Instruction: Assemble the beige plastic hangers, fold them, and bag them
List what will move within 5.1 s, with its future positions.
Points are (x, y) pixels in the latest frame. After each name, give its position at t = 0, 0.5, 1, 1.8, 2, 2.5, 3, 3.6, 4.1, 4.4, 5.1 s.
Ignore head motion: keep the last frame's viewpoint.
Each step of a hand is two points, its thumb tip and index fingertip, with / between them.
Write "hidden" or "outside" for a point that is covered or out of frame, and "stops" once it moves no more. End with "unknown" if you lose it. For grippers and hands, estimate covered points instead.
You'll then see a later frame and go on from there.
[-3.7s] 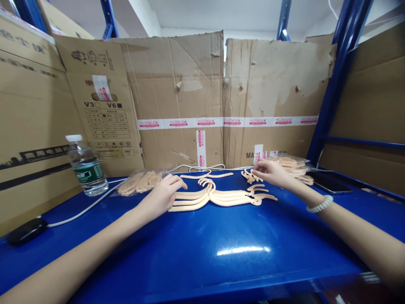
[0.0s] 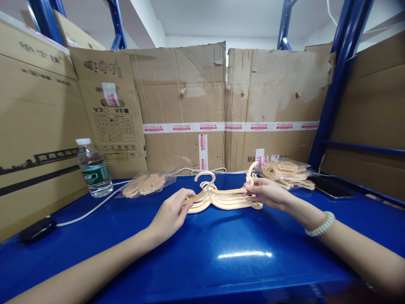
beige plastic hanger: (210, 190) (211, 190) (211, 190) (204, 181) (208, 185) (209, 198) (211, 205) stops
beige hanger end piece: (250, 176) (249, 175) (252, 174) (257, 172) (258, 176) (264, 200) (265, 206) (264, 209) stops
left hand: (190, 202)/(195, 200) (190, 201)/(195, 199) (190, 202)/(196, 199) (188, 199)/(193, 197) (187, 200)/(193, 199) (187, 209)/(194, 210) (189, 212)/(194, 214) (188, 216)/(190, 219) stops

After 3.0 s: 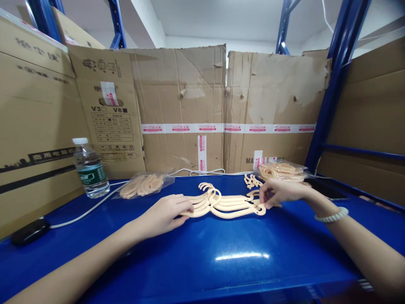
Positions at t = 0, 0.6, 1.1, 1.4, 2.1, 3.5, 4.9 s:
beige plastic hanger: (210, 207) (210, 208) (210, 209) (210, 208) (210, 209) (215, 215) (212, 204)
left hand: (188, 213)/(193, 216) (187, 217)/(189, 221) (186, 218)/(189, 220) (186, 218)/(188, 220) (185, 218)/(188, 220) (189, 220)/(189, 221) (194, 219)/(195, 199)
right hand: (264, 209)/(262, 206) (265, 211)/(263, 208) (265, 212)/(264, 209) (266, 212)/(264, 208) (265, 212)/(263, 209) (266, 215)/(266, 210) (242, 221)/(237, 197)

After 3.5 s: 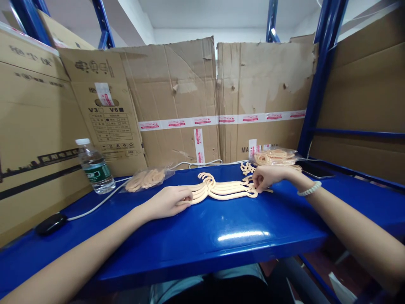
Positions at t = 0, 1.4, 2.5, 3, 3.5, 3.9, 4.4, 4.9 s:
beige plastic hanger: (209, 192) (207, 183) stops
bunch of beige hanger end pieces: (247, 169) (247, 169) (236, 168) (230, 167) stops
left hand: (189, 202)/(190, 203) (194, 203)/(194, 186) (201, 199)/(203, 184) (197, 202)/(203, 190) stops
right hand: (257, 194)/(258, 191) (237, 200)/(232, 181) unknown

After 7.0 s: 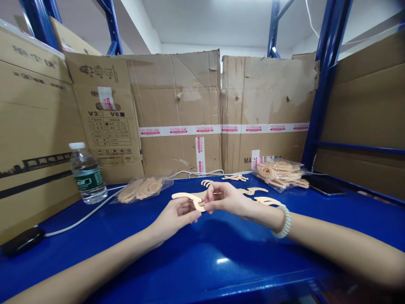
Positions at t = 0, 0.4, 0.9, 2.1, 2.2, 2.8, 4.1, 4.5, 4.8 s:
beige plastic hanger: hidden hidden (215, 201) (215, 201) (215, 201) (212, 198) (228, 188) (228, 189) (227, 193)
beige plastic hanger: (214, 197) (214, 197) (214, 197) (214, 197) (214, 197) (211, 192) (211, 186) stops
beige hanger end piece: (192, 199) (193, 198) (181, 192) (182, 188) (182, 188) (172, 191) (173, 192) (175, 193) (174, 195)
left hand: (204, 212)/(205, 204) (203, 209)/(201, 211) (195, 197)/(189, 202) (195, 199)/(193, 200) (195, 199)/(192, 200) (191, 196)/(191, 194) (189, 200)/(181, 198) (190, 203)/(183, 201) (189, 207)/(181, 204)
right hand: (202, 210)/(211, 200) (200, 213)/(211, 204) (225, 195)/(224, 196) (229, 201)/(229, 201) (228, 202)/(229, 202) (220, 206)/(224, 204) (231, 198)/(237, 194) (231, 199)/(235, 194) (228, 202)/(232, 197)

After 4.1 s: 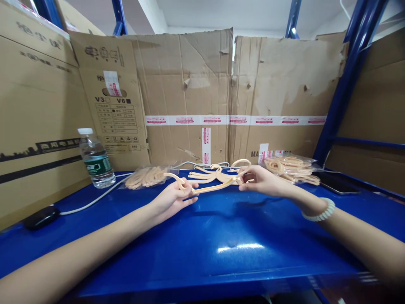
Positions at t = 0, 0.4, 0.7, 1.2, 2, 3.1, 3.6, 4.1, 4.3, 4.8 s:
beige plastic hanger: (235, 180) (235, 181) (234, 184) (229, 179) (223, 192) stops
beige hanger end piece: hidden hidden hidden hidden (286, 199) hidden (276, 198) stops
beige hanger end piece: (178, 181) (181, 182) (180, 184) (176, 184) (166, 206) (174, 196) stops
left hand: (194, 189)/(187, 187) (196, 193)/(188, 190) (194, 196)/(187, 192) (192, 196)/(185, 191) (207, 220)/(219, 215) (207, 220)/(215, 210) (205, 218)/(216, 214) stops
right hand: (238, 190)/(244, 186) (238, 191)/(242, 186) (234, 194)/(239, 189) (232, 191)/(241, 186) (230, 199)/(229, 200) (232, 198)/(236, 180) (261, 180)/(257, 181) (260, 185)/(255, 185) (263, 189)/(260, 188) (268, 204)/(266, 199)

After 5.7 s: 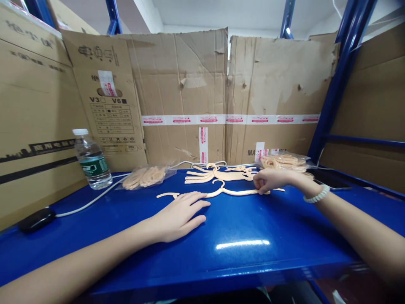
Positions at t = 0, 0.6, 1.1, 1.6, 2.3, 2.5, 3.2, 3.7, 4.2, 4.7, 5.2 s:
beige plastic hanger: (215, 177) (215, 177) (215, 177) (215, 177) (215, 177) (215, 177) (215, 175) (215, 175) (216, 161) (232, 174) (232, 176)
beige hanger end piece: hidden hidden hidden hidden (233, 168) (231, 160) (197, 180) (176, 176) (171, 168) (172, 184) (171, 183)
left hand: (205, 218)/(213, 207) (205, 218)/(212, 207) (205, 219)/(212, 207) (205, 218)/(213, 207) (205, 219)/(214, 209) (206, 221)/(215, 208) (205, 192)/(200, 202) (195, 179)/(189, 184) (191, 173)/(189, 173) (190, 190)/(187, 193) (190, 192)/(184, 194)
right hand: (262, 194)/(261, 192) (263, 192)/(259, 190) (261, 190)/(257, 188) (251, 174)/(248, 175) (233, 168)/(232, 169) (231, 161)/(231, 163) (197, 170)/(201, 175) (230, 178)/(230, 180) (228, 168)/(229, 170) (243, 182)/(242, 182) (241, 187)/(241, 188)

